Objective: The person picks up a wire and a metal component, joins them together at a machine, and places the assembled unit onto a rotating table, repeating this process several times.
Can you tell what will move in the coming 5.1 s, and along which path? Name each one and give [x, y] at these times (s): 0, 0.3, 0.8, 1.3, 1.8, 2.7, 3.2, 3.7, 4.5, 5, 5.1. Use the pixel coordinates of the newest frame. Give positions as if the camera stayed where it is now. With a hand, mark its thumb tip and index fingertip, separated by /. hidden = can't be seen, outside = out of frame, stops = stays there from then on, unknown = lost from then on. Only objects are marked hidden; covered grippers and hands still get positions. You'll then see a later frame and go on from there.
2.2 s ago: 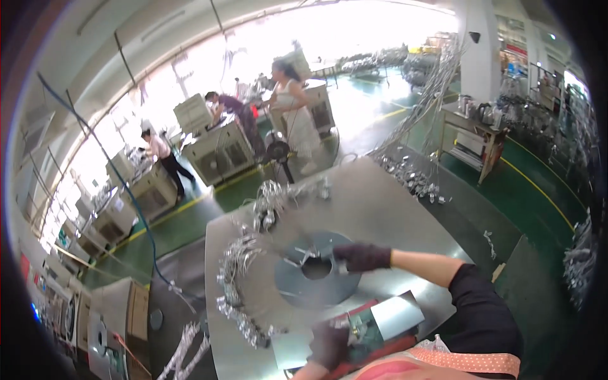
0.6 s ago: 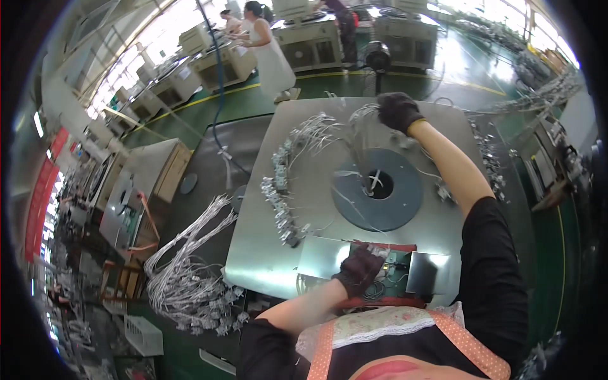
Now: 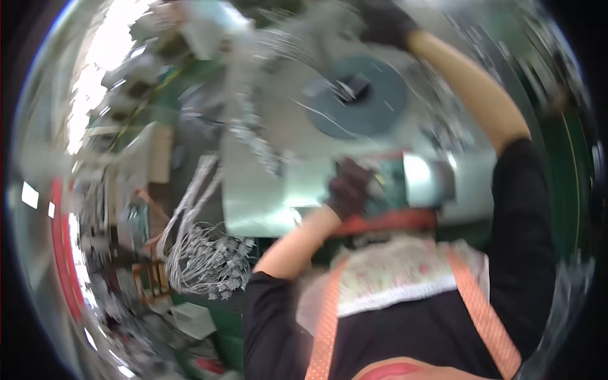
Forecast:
metal thermostat with capillary wire: [367, 168] [368, 168] [384, 167] [388, 159] [379, 142] [316, 142] [297, 159] hidden hidden hidden hidden
metal thermostat with capillary wire: hidden [399, 65] [406, 165] [402, 165] [396, 167] [371, 177] [376, 174] [373, 170] [381, 161] [367, 166] [366, 163]
metal thermostat with capillary wire: hidden hidden hidden hidden hidden hidden hidden hidden [457, 100] [451, 139] [444, 138]
left hand: [370, 190]/[369, 173] [375, 190]/[374, 166] [380, 179]/[375, 173] [391, 172]/[386, 148] [386, 160]/[388, 134] [333, 153]/[327, 142] [377, 189]/[380, 175] [376, 172]/[373, 167] [378, 179]/[371, 165] [376, 188]/[372, 164] [368, 184]/[369, 161]
right hand: [351, 39]/[348, 9] [398, 70]/[407, 40] [415, 178]/[407, 159] [404, 175]/[391, 153] [406, 187]/[391, 165] [382, 183]/[376, 172] [375, 197]/[370, 164] [452, 138]/[450, 124] [460, 122]/[448, 106] [462, 137]/[447, 127] [458, 133]/[447, 119]

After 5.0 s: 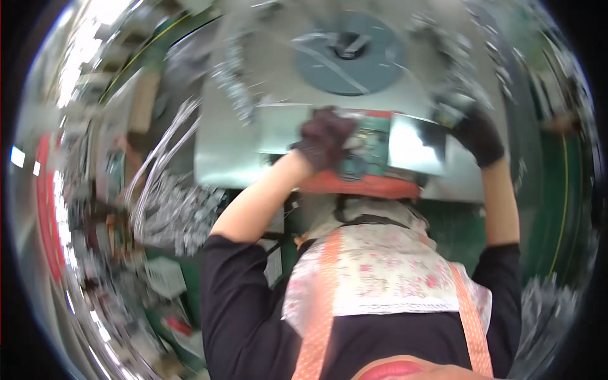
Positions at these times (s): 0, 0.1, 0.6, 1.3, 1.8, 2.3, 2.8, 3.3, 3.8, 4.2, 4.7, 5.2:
metal thermostat with capillary wire: [351, 121] [352, 116] [360, 123] [354, 121] [354, 127] [362, 125] [360, 126] [319, 78] [242, 72] [248, 87] stops
metal thermostat with capillary wire: [450, 107] [443, 105] [429, 111] [420, 92] [411, 107] [444, 93] [405, 111] [404, 109] [390, 127] [353, 134] [348, 125] [343, 121]
left hand: [358, 146]/[357, 120] [350, 140]/[354, 115] [354, 141]/[360, 124] [355, 146]/[359, 118] [366, 146]/[361, 122] [358, 135]/[360, 124] [365, 134]/[365, 123] [337, 100]/[333, 98] [261, 90]/[256, 84] [306, 93]/[302, 86] [339, 136]/[347, 123] [349, 144]/[352, 120]
right hand: [463, 108]/[448, 94] [459, 103]/[449, 87] [442, 100]/[416, 92] [435, 111]/[408, 68] [422, 117]/[404, 82] [441, 110]/[424, 79] [407, 119]/[397, 96] [402, 109]/[398, 94] [389, 133]/[387, 121] [366, 143]/[356, 132] [349, 146]/[345, 113] [391, 125]/[385, 100]

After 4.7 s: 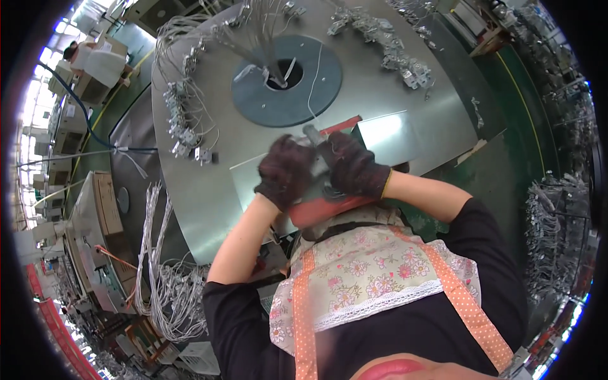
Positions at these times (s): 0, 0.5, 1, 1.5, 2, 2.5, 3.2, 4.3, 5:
metal thermostat with capillary wire: [315, 150] [308, 149] [309, 148] [311, 143] [310, 143] [309, 144] [308, 145] [317, 140] [299, 122]
metal thermostat with capillary wire: hidden [423, 77] [427, 76] [463, 105] [398, 103] [410, 101] [399, 108] [414, 105] [351, 130]
left hand: [312, 164]/[313, 149] [324, 167]/[315, 144] [327, 168]/[315, 142] [326, 164]/[316, 140] [324, 164]/[315, 141] [325, 165]/[318, 141] [326, 164]/[315, 141] [326, 151]/[324, 139] [306, 133]/[298, 119]
right hand: [325, 169]/[309, 141] [353, 132]/[339, 112] [425, 85]/[423, 64] [464, 107]/[433, 80] [394, 94]/[368, 89] [414, 117]/[379, 81] [399, 125]/[370, 88] [417, 114]/[391, 89] [363, 146]/[347, 119]

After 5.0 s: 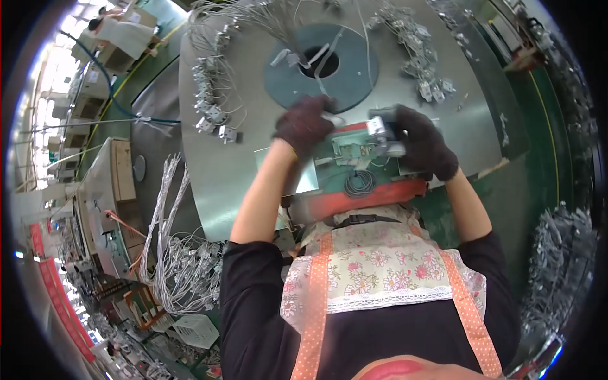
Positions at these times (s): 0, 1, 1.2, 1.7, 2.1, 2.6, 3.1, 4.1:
metal thermostat with capillary wire: [329, 114] [279, 133] stops
metal thermostat with capillary wire: [381, 131] [352, 147] [348, 142] [341, 138] [341, 136] [340, 135] [339, 137] [346, 138]
metal thermostat with capillary wire: hidden hidden [444, 105] [442, 105] [483, 125] [474, 159] [436, 122] [444, 132]
left hand: [334, 125]/[327, 110] [348, 161]/[352, 146] [352, 164]/[354, 145] [350, 161]/[344, 135] [353, 162]/[345, 135] [347, 160]/[342, 137] [347, 158]/[344, 135] [355, 160]/[349, 135]
right hand: [390, 147]/[378, 118] [352, 171]/[340, 141] [360, 163]/[344, 138] [434, 115]/[434, 94] [486, 124]/[471, 108] [484, 154]/[458, 124] [447, 116]/[414, 93] [444, 149]/[422, 112]

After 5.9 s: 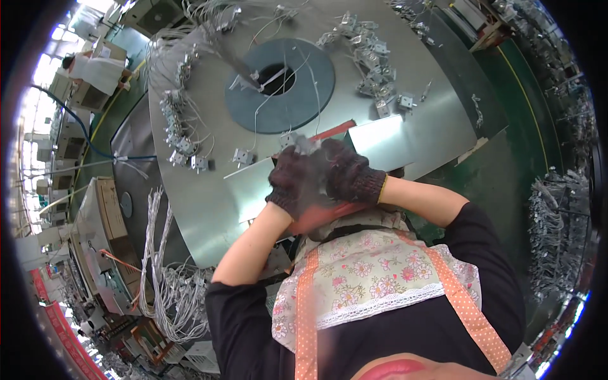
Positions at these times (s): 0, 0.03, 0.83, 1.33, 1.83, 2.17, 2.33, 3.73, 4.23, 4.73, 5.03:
metal thermostat with capillary wire: [315, 157] [312, 157] [299, 153] [295, 155] [300, 147] [301, 150] [309, 150] [302, 151] [317, 128] [236, 130] [252, 125]
metal thermostat with capillary wire: hidden hidden hidden [371, 91] [376, 83] [392, 78] [419, 66] [382, 127] [348, 148] [311, 162] [310, 162]
left hand: [317, 171]/[317, 157] [316, 172]/[317, 159] [316, 172]/[307, 148] [313, 180]/[304, 153] [318, 167]/[308, 143] [321, 171]/[314, 146] [323, 167]/[315, 144] [322, 170]/[312, 145] [323, 135]/[317, 119] [251, 141]/[245, 136] [261, 137]/[256, 128]
right hand: [323, 179]/[305, 160] [323, 179]/[304, 161] [395, 98]/[395, 83] [371, 98]/[367, 82] [381, 90]/[371, 75] [398, 93]/[392, 72] [412, 82]/[409, 64] [400, 152]/[361, 102] [364, 161]/[350, 125] [331, 166]/[317, 159] [324, 163]/[313, 154]

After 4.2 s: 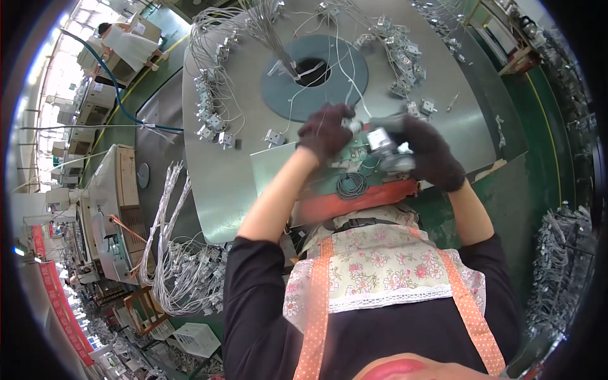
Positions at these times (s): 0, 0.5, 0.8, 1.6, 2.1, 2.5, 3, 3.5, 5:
metal thermostat with capillary wire: [350, 122] [270, 113] [287, 109] [279, 137] stops
metal thermostat with capillary wire: [380, 141] [340, 154] [338, 154] [331, 144] [331, 141] [329, 141] [332, 139] [330, 140] [360, 147]
metal thermostat with capillary wire: hidden hidden hidden [422, 85] [437, 98] [464, 108] [421, 114] [432, 126] [406, 120]
left hand: [355, 129]/[351, 114] [283, 126]/[277, 120] [295, 123]/[290, 114] [345, 163]/[338, 139] [347, 165]/[339, 139] [341, 164]/[334, 139] [346, 162]/[338, 138] [343, 165]/[335, 141] [358, 160]/[357, 139]
right hand: [393, 156]/[385, 120] [358, 160]/[345, 151] [352, 156]/[342, 146] [387, 136]/[377, 115] [431, 103]/[428, 86] [449, 118]/[444, 98] [425, 108]/[398, 95] [435, 139]/[398, 99] [410, 130]/[399, 111]

